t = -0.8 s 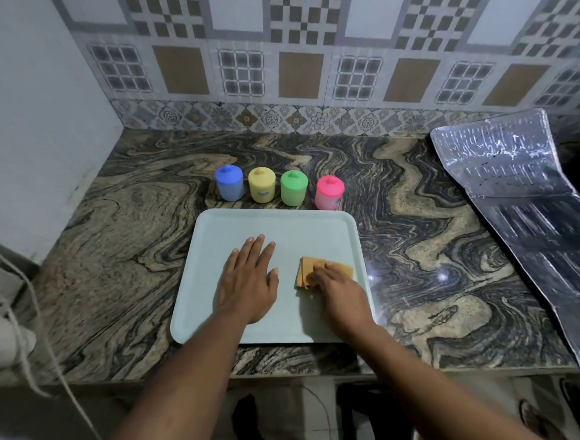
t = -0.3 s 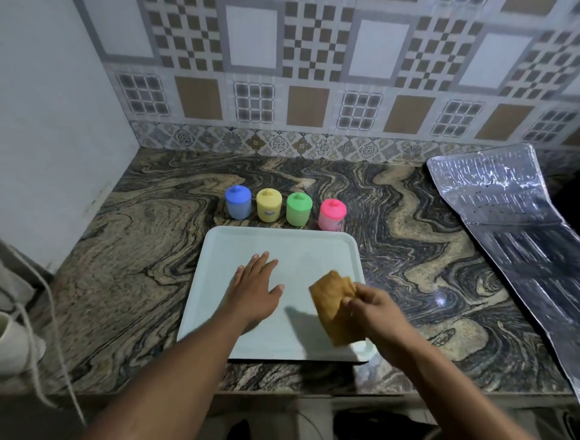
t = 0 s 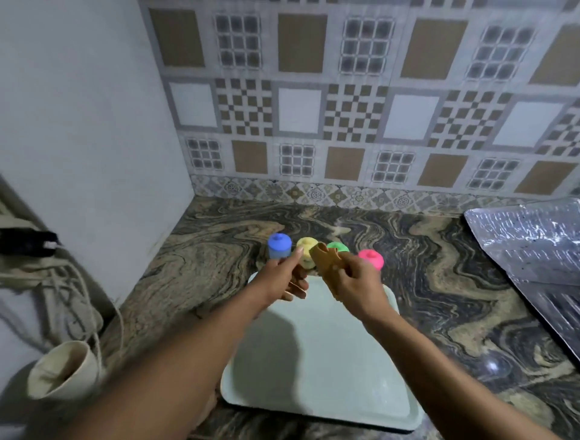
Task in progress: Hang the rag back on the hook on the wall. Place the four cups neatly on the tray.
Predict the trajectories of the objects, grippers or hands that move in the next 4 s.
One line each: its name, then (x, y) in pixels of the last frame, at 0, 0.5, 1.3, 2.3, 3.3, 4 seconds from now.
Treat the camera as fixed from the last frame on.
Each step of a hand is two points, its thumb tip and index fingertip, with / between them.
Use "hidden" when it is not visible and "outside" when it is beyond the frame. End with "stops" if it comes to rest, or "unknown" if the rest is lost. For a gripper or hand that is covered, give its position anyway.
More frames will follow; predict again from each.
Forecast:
yellow-orange rag: (327, 266) (234, 204) outside (2, 64) (2, 64) hidden
left hand: (303, 247)/(306, 277) (210, 182)/(219, 188) outside outside (285, 256)/(279, 227) (285, 260)/(286, 240)
right hand: (333, 267)/(324, 271) (225, 179)/(219, 190) outside (93, 129)/(79, 124) (310, 242)/(309, 218) (297, 254)/(307, 228)

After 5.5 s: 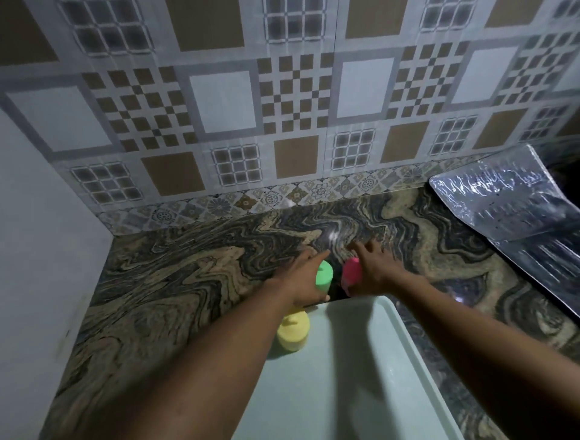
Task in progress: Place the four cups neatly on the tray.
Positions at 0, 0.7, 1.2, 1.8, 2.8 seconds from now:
green lidded cup: (323, 277) (335, 314) (337, 321) stops
pink lidded cup: (352, 275) (366, 300) (375, 314) stops
pale green tray: (335, 386) (335, 386) (335, 386) (323, 393) (290, 269)
left hand: (328, 300)/(325, 251) (339, 339)/(339, 295) (348, 331)/(335, 289) (330, 433)/(295, 384) (285, 287)/(268, 261)
right hand: (346, 292)/(350, 249) (366, 323)/(359, 286) (367, 327)/(373, 279) (351, 426)/(350, 372) (299, 277)/(305, 252)

